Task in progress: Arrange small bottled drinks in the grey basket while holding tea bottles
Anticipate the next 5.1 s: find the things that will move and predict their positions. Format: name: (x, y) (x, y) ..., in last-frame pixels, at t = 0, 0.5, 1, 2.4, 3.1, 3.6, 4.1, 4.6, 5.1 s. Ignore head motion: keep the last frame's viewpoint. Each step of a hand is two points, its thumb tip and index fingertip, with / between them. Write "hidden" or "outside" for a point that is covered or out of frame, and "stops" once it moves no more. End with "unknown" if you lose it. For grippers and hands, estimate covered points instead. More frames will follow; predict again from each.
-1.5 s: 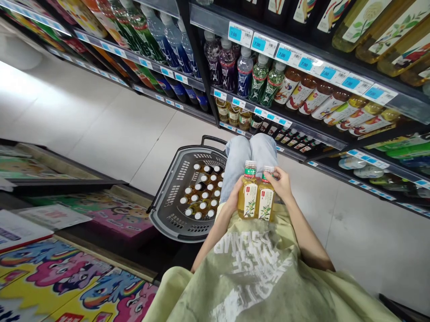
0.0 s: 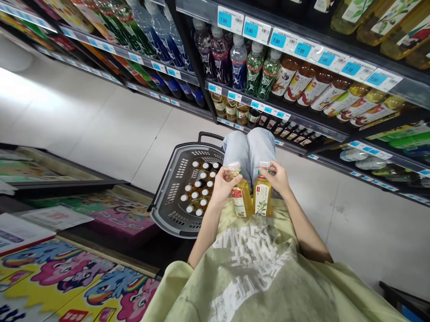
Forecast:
small yellow tea bottle with white cap: (263, 192) (262, 192) (262, 192) (261, 193) (257, 191) stops
left hand: (243, 176)/(233, 173) (241, 173)/(234, 170) (241, 173)/(231, 170) (239, 174)/(237, 169) (237, 173)/(235, 168) (236, 173)/(233, 168) (235, 173)/(233, 168) (235, 172)/(233, 168) (236, 177)/(231, 170)
right hand: (259, 169)/(263, 170) (258, 169)/(263, 171) (258, 168)/(263, 171) (255, 172)/(256, 175) (249, 169)/(248, 176) (248, 168)/(249, 176) (247, 170)/(245, 169) (244, 170)/(244, 168) (244, 174)/(250, 170)

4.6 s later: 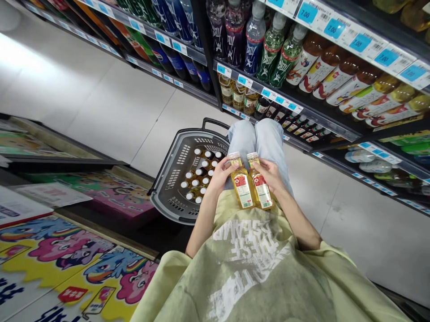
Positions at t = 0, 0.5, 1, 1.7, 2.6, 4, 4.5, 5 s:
small yellow tea bottle with white cap: (241, 182) (241, 183) (240, 185) (244, 185) (250, 185) (186, 165) (194, 168) (196, 171)
small yellow tea bottle with white cap: (259, 183) (260, 184) (261, 186) (266, 186) (275, 192) (267, 186) (265, 182) (262, 178)
left hand: (241, 164)/(238, 159) (242, 169)/(236, 161) (243, 166)/(240, 165) (250, 168)/(241, 163) (261, 177)/(248, 176) (184, 162)/(181, 161) (192, 169)/(191, 167) (197, 170)/(195, 166)
right hand: (251, 163)/(250, 160) (251, 167)/(256, 163) (259, 162)/(250, 167) (260, 162)/(258, 165) (267, 163)/(275, 165) (263, 159)/(266, 161) (262, 158)/(266, 159) (259, 155)/(264, 157)

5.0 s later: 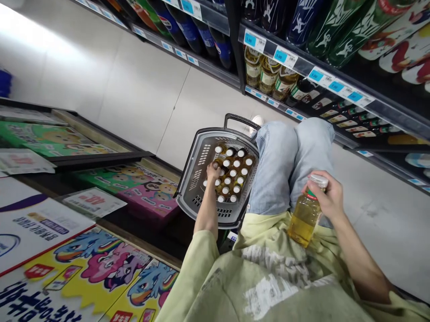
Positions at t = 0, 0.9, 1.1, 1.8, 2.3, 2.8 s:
small yellow tea bottle with white cap: (306, 213) (317, 232) (319, 247) (209, 160) (211, 153) (212, 158)
left hand: (219, 167)/(216, 162) (304, 203)/(305, 192) (347, 243)/(334, 229) (208, 154)/(204, 151) (216, 149)/(214, 144) (219, 157)/(218, 152)
right hand: (306, 181)/(309, 179) (324, 216)/(312, 196) (299, 242)/(297, 223) (298, 216)/(294, 207) (298, 215)/(296, 208) (298, 220)/(295, 215)

